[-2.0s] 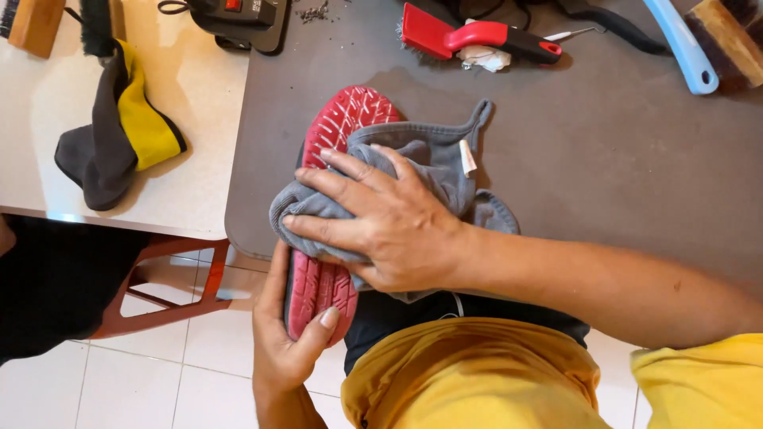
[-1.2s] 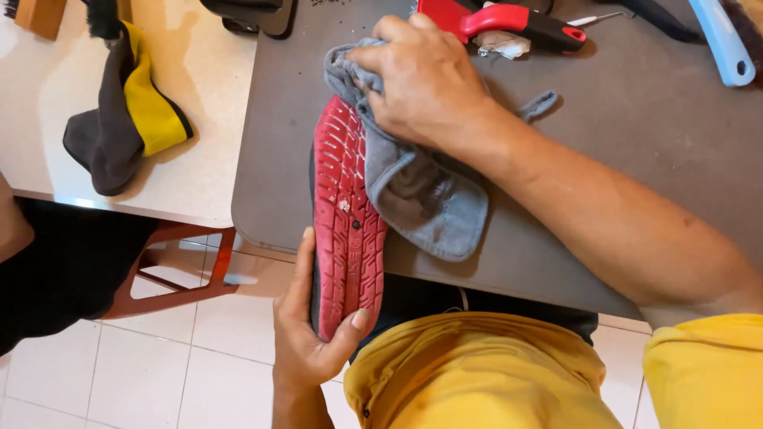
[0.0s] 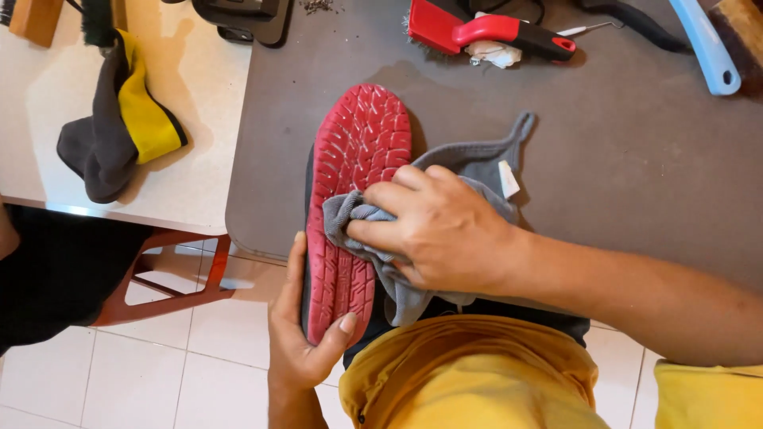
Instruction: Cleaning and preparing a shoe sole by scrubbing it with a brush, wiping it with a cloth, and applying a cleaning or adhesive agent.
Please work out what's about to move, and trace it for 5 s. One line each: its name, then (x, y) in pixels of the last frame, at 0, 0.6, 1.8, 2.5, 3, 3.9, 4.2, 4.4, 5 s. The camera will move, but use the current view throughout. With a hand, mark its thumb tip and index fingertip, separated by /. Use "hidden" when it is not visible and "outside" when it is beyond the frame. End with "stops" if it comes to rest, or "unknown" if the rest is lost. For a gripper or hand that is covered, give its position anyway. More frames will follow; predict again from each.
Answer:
gray cloth: (429, 220) (424, 198) (422, 205) (428, 206) (426, 194) (441, 198) (416, 186) (444, 196) (451, 197)
right hand: (389, 263)/(352, 229) (391, 173)/(366, 136) (399, 230)/(365, 209) (405, 217)/(370, 183) (394, 208)/(369, 186) (419, 213)/(395, 189) (358, 142)/(334, 114) (421, 213)/(396, 187) (398, 196)/(381, 160)

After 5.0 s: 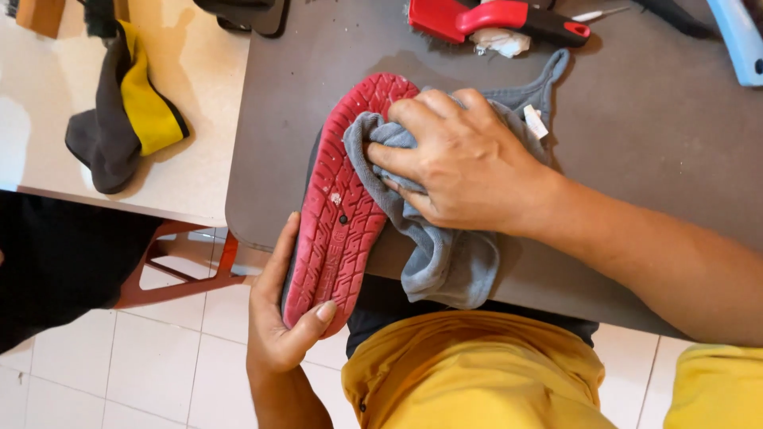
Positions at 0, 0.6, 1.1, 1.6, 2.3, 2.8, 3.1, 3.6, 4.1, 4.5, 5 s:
black shoe with red sole: (346, 206) (356, 211) (355, 212) (369, 213) (393, 218) (388, 213) stops
gray cloth: (447, 191) (431, 173) (436, 179) (435, 180) (454, 178) (461, 183) (460, 181) (460, 184) (461, 188) (455, 186) (463, 198)
left hand: (330, 305)/(295, 215) (343, 309)/(303, 219) (351, 312)/(305, 225) (377, 321)/(331, 235) (420, 327)/(362, 254) (415, 322)/(348, 239) (403, 323)/(338, 238) (404, 322)/(338, 240) (397, 319)/(336, 236) (406, 320)/(346, 239) (393, 320)/(336, 234)
right hand: (392, 189)/(374, 152) (359, 167)/(340, 129) (372, 171)/(355, 143) (383, 157)/(365, 131) (407, 168)/(392, 151) (412, 173)/(402, 155) (403, 181)/(402, 156) (404, 192)/(394, 179) (400, 201)/(396, 191) (381, 197)/(372, 184) (410, 175)/(400, 151)

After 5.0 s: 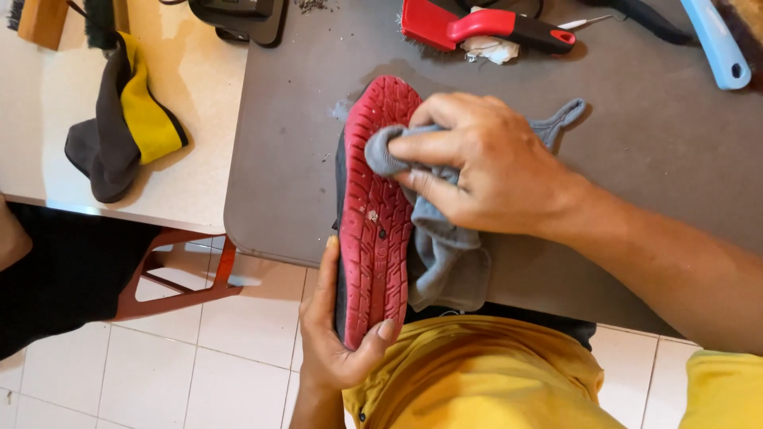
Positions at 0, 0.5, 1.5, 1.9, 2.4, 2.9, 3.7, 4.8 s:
black shoe with red sole: (376, 216) (374, 217) (378, 229) (383, 239) (380, 237) stops
gray cloth: (453, 200) (457, 199) (473, 181) (475, 181) (474, 178) (486, 174) (488, 171) (492, 180)
left hand: (387, 322)/(330, 238) (380, 320)/(325, 238) (354, 341)/(329, 242) (369, 350)/(343, 252) (364, 345)/(336, 250) (346, 339)/(328, 246) (345, 337)/(328, 244) (336, 334)/(325, 245)
right hand: (401, 178)/(391, 156) (417, 170)/(411, 161) (414, 146)/(404, 131) (424, 152)/(389, 131) (417, 134)/(411, 117) (452, 121)/(429, 101) (461, 110)/(460, 97) (456, 127)/(447, 114)

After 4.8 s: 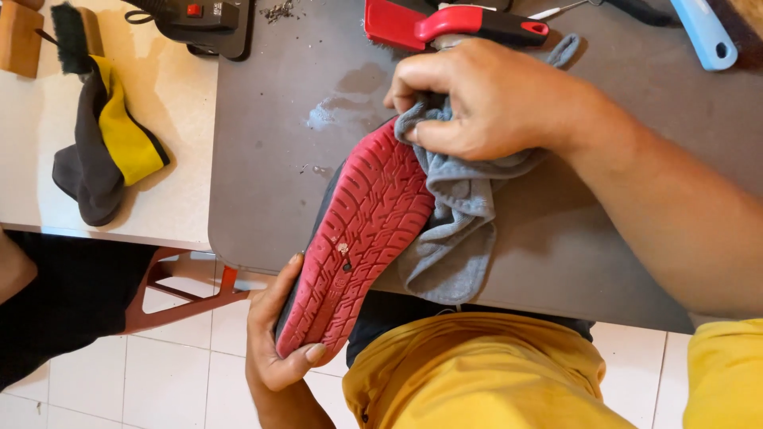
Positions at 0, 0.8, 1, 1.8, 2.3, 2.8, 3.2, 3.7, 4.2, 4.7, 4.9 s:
black shoe with red sole: (355, 243) (353, 240) (351, 237) (361, 228) (363, 229) (363, 229) (367, 230) (359, 230) (364, 233) (366, 237) (357, 228)
gray cloth: (465, 185) (458, 187) (456, 186) (457, 185) (450, 184) (452, 183) (447, 189) stops
left hand: (318, 349)/(304, 259) (325, 346)/(303, 254) (322, 344)/(301, 252) (359, 336)/(317, 252) (365, 337)/(323, 254) (362, 338)/(318, 256) (367, 339)/(325, 256) (359, 338)/(316, 255) (366, 344)/(323, 262) (368, 344)/(326, 261) (355, 338)/(314, 254)
right hand: (424, 133)/(413, 120) (388, 151)/(368, 141) (379, 149)/(365, 136) (367, 199)/(377, 202) (375, 141)/(385, 134) (380, 132)/(388, 123) (363, 216)/(343, 205) (381, 142)/(385, 133) (378, 142)/(379, 137) (387, 98)/(392, 93) (385, 138)/(384, 132)

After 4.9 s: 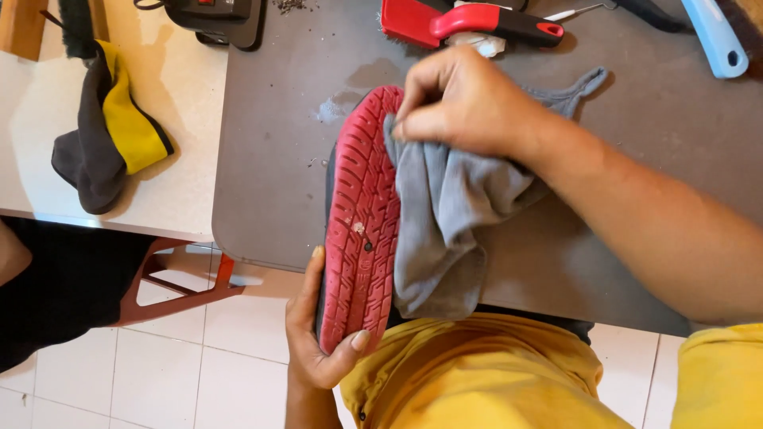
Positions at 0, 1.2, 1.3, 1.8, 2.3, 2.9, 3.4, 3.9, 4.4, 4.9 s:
right hand: (398, 134)/(398, 127) (385, 187)/(382, 194) (386, 188)/(381, 193) (377, 204)/(380, 206) (381, 175)/(382, 181) (397, 140)/(391, 138) (405, 146)/(395, 145) (430, 116)/(425, 112) (405, 129)/(396, 128) (429, 96)/(426, 93)

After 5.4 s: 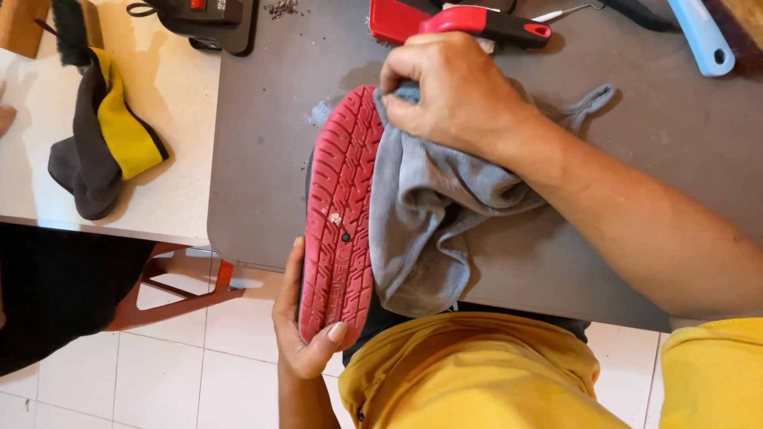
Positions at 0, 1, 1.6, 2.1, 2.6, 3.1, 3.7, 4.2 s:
black shoe with red sole: (346, 219) (334, 208) (327, 227) (258, 351) (258, 344) (243, 273) (234, 228) (237, 224)
gray cloth: (447, 188) (566, 158) (558, 152) stops
left hand: (340, 325)/(300, 242) (304, 314)/(280, 229) (275, 336)/(260, 249) (142, 425)/(173, 335) (99, 319)/(165, 264) outside (259, 340)/(232, 264) (226, 327)/(226, 253)
right hand: (397, 100)/(387, 93) (586, 83)/(589, 51) (407, 214)/(353, 90) (394, 387)/(318, 269) (373, 317)/(328, 288) (376, 266)/(330, 249) (326, 347)/(282, 285) (340, 346)/(288, 305)

